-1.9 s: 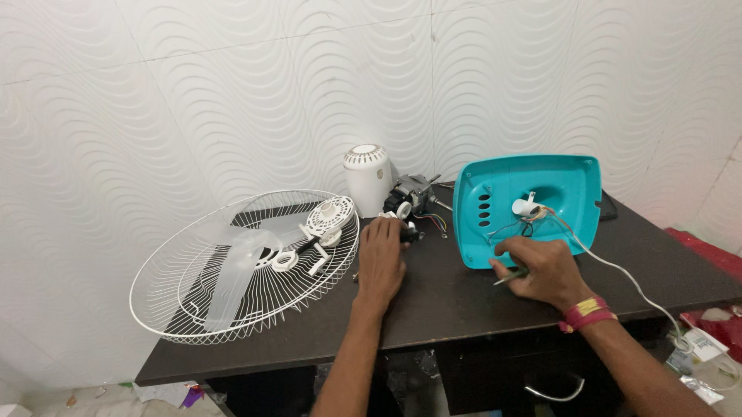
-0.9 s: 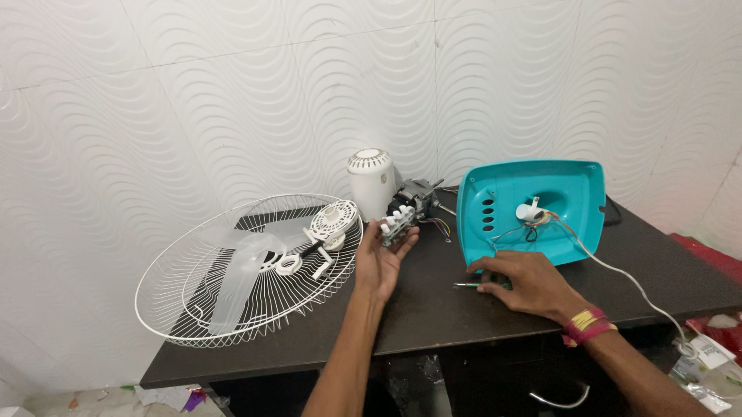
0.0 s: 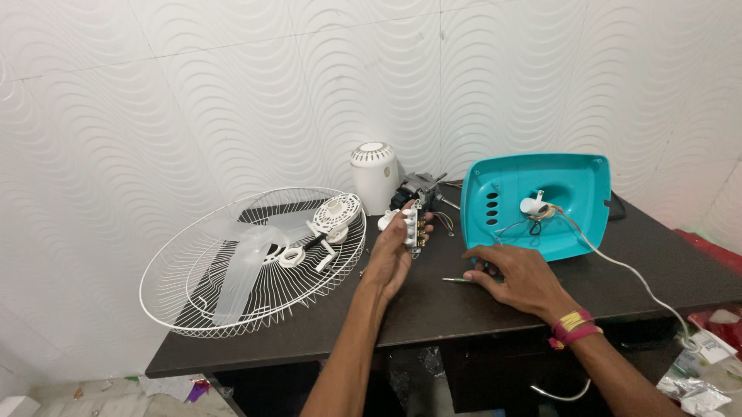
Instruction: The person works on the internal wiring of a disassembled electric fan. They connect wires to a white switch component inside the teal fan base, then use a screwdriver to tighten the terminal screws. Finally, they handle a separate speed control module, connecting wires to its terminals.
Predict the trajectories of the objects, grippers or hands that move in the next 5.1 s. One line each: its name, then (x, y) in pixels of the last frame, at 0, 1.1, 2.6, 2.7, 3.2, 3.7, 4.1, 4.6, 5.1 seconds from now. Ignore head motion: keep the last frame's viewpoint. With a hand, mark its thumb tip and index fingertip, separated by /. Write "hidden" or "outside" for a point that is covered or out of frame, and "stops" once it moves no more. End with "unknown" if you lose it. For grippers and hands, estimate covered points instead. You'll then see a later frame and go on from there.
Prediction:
push-button speed switch module: (413, 228) (415, 237) (396, 226) (398, 227) (392, 232) (394, 233) (400, 227) (401, 229) (396, 222)
left hand: (403, 217)/(415, 203) (405, 222)/(423, 217) (385, 220)/(399, 201) (390, 219)/(400, 201) (380, 222)/(398, 207) (378, 220)/(400, 210) (386, 222)/(409, 208) (380, 219)/(405, 207) (385, 219)/(405, 214)

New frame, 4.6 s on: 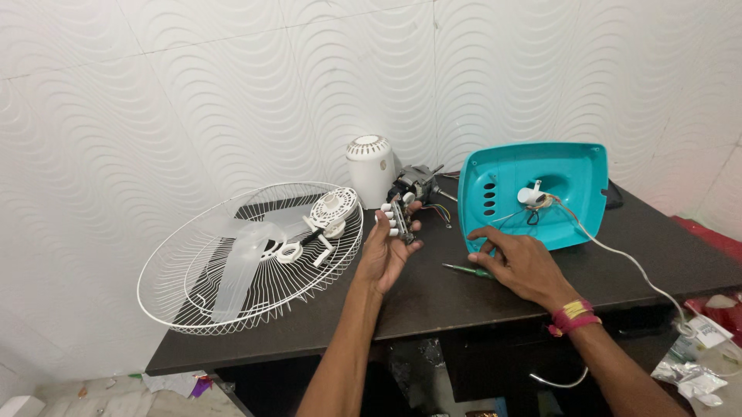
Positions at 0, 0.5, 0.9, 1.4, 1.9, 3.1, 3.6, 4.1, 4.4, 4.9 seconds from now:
left hand: (376, 211)/(402, 199) (381, 211)/(401, 205) (373, 212)/(394, 205) (377, 217)/(396, 207) (378, 217)/(398, 213) (380, 218)/(400, 214) (379, 214)/(398, 209) (384, 212)/(410, 212) (385, 213)/(402, 210) (381, 215)/(409, 212)
right hand: (471, 257)/(472, 239) (472, 259)/(473, 240) (472, 257)/(472, 241) (472, 259)/(472, 240) (473, 259)/(474, 241) (474, 256)/(476, 240) (473, 256)/(475, 239) (473, 257)/(476, 241) (473, 255)/(475, 240) (483, 247)/(482, 235)

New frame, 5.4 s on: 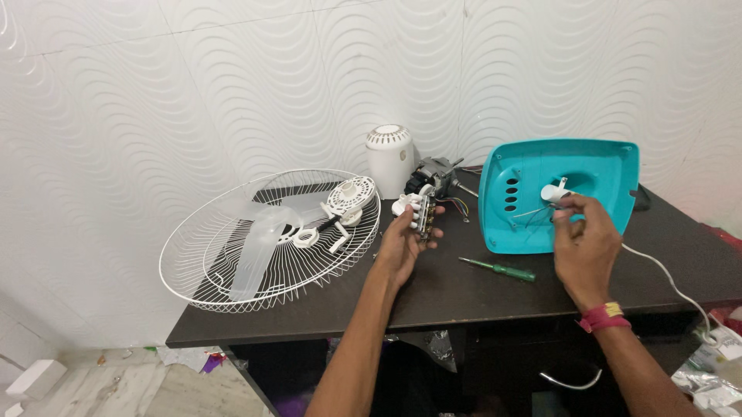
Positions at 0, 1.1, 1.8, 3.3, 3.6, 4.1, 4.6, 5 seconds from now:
push-button speed switch module: (421, 217) (478, 211) (502, 229) stops
left hand: (406, 207)/(430, 205) (487, 232)/(483, 198) (506, 250)/(501, 216) stops
right hand: (557, 211)/(563, 202) (521, 228)/(520, 219) (531, 219)/(530, 213) (523, 223)/(523, 218) (519, 227)/(521, 219) (514, 233)/(522, 211) (515, 232)/(523, 214) (524, 224)/(524, 217)

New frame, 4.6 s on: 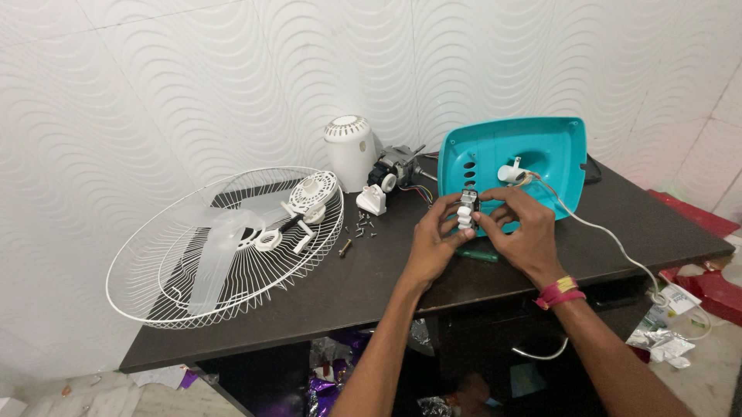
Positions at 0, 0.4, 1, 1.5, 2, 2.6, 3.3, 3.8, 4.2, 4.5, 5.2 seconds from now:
left hand: (475, 233)/(465, 196) (475, 235)/(466, 196) (466, 235)/(468, 202) (461, 233)/(465, 199) (468, 230)/(457, 195) (465, 231)/(463, 199) (468, 228)/(457, 194) (468, 233)/(463, 199) (464, 229)/(459, 196) (461, 221)/(451, 189) (464, 224)/(456, 190)

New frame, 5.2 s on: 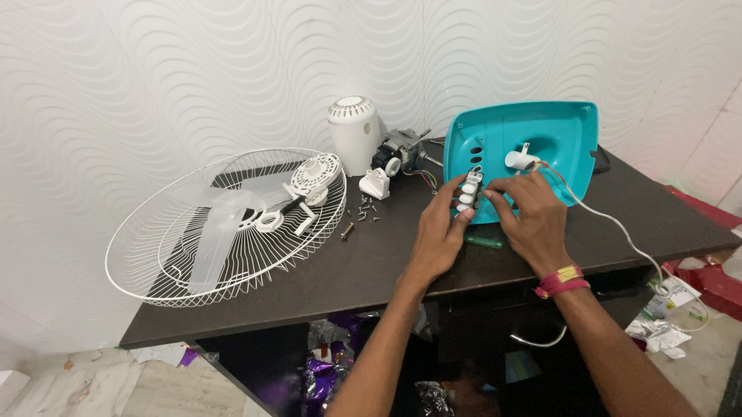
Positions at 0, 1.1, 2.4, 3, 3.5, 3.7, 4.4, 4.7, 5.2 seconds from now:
push-button speed switch module: (468, 193) (470, 193) (478, 200) (476, 194) (481, 199) (483, 200) (461, 190) (462, 196) (465, 199)
left hand: (472, 210)/(465, 176) (471, 207)/(465, 177) (482, 219)/(472, 177) (482, 213)/(469, 180) (486, 219)/(474, 179) (488, 220)/(476, 180) (465, 199)/(455, 176) (459, 196)/(455, 178) (466, 203)/(450, 175)

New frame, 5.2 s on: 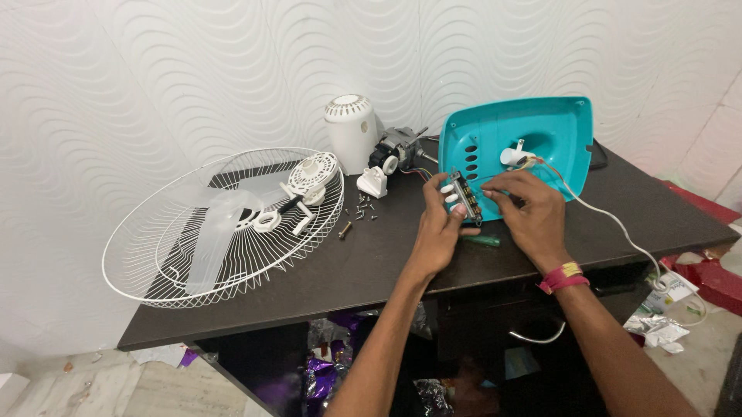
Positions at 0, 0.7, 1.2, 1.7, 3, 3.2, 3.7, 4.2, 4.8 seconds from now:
left hand: (463, 201)/(447, 174) (468, 203)/(461, 172) stops
right hand: (489, 192)/(485, 182) (483, 196)/(483, 189) (490, 192)/(486, 192) (489, 195)/(483, 184) (490, 193)/(492, 194) (489, 196)/(492, 197) (489, 194)/(488, 193) (495, 191)/(490, 181) (489, 188)/(489, 181)

